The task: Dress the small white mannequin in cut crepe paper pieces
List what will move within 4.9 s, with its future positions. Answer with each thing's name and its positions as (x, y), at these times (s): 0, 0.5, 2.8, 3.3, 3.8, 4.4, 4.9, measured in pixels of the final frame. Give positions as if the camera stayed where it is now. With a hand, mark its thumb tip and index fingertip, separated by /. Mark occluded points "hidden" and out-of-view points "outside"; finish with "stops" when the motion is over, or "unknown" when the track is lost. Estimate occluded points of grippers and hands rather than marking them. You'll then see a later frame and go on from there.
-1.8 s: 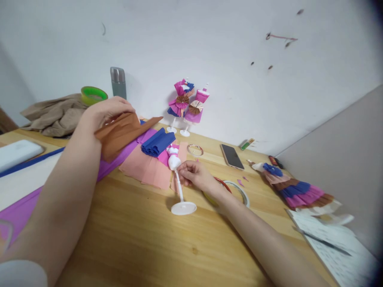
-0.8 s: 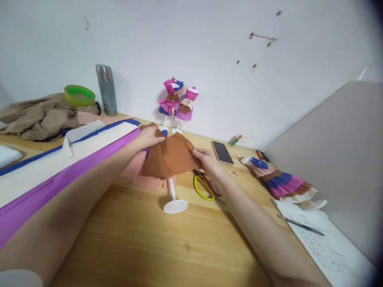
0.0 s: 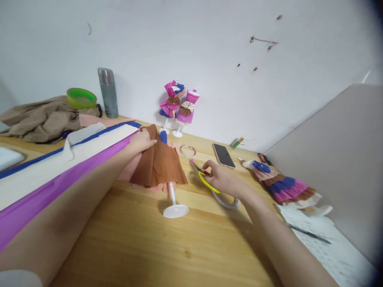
large brown crepe paper sheet: (157, 163) (157, 162) hidden (148, 176) (197, 140) (185, 160) (173, 165)
scissors with yellow and red handles: (205, 175) (200, 164) (191, 158) hidden hidden (231, 145) (211, 150)
small magenta crepe paper piece: hidden hidden hidden (218, 174) (190, 171) (116, 142) (116, 142)
right hand: (204, 175)/(204, 171) (196, 174)/(194, 161) (179, 148)/(179, 156) unknown

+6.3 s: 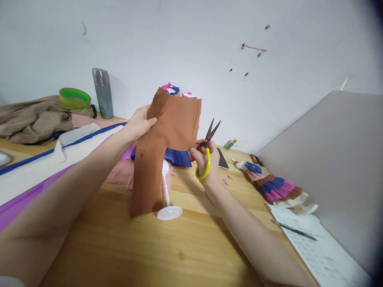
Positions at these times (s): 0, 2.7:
large brown crepe paper sheet: (162, 140) (183, 107)
scissors with yellow and red handles: (205, 151) (197, 162)
left hand: (161, 122)/(164, 112) (178, 123)/(177, 107)
right hand: (191, 148)/(199, 144) (194, 152)/(179, 159)

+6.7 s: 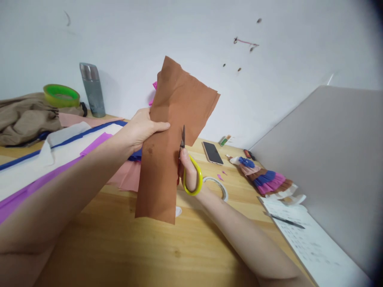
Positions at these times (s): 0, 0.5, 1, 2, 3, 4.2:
large brown crepe paper sheet: (171, 136) (170, 137) (167, 139) (167, 143) stops
left hand: (174, 127)/(173, 116) (174, 127)/(173, 117) (170, 114)/(171, 115) (174, 119)/(174, 125) stops

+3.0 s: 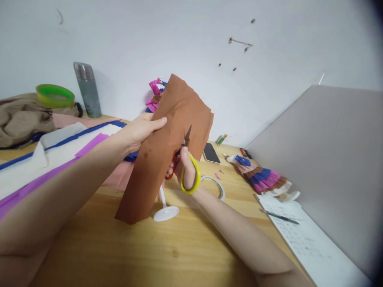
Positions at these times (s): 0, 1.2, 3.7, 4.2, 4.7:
large brown crepe paper sheet: (165, 143) (165, 145) (158, 157) (159, 159) (160, 160)
left hand: (172, 119)/(173, 125) (171, 122)/(173, 125) (173, 134)/(176, 133) (176, 133)/(176, 134) (178, 134)/(176, 135)
right hand: (184, 145)/(173, 163) (184, 143)/(175, 171) unknown

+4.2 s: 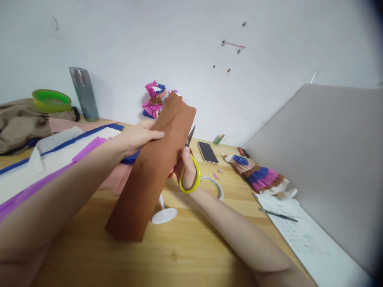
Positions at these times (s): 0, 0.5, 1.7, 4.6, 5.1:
large brown crepe paper sheet: (156, 162) (157, 163) (155, 166) hidden (86, 160)
left hand: (172, 135)/(172, 137) (174, 136)/(172, 137) (171, 143)/(174, 141) unknown

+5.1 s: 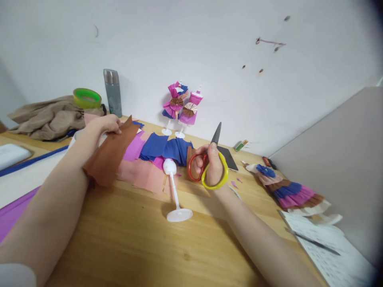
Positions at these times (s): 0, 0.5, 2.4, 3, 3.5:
large brown crepe paper sheet: (112, 151) (122, 112) (66, 159) stops
scissors with yellow and red handles: (210, 159) (205, 161) (199, 209) stops
small white mannequin on a stand: (172, 180) (172, 180) (173, 174) (180, 148) (183, 151)
left hand: (122, 134)/(122, 132) (123, 100)/(124, 96) unknown
right hand: (213, 140)/(197, 153) (189, 154)/(200, 166) (179, 186)/(184, 190) (182, 163)/(189, 171) (177, 169)/(186, 176)

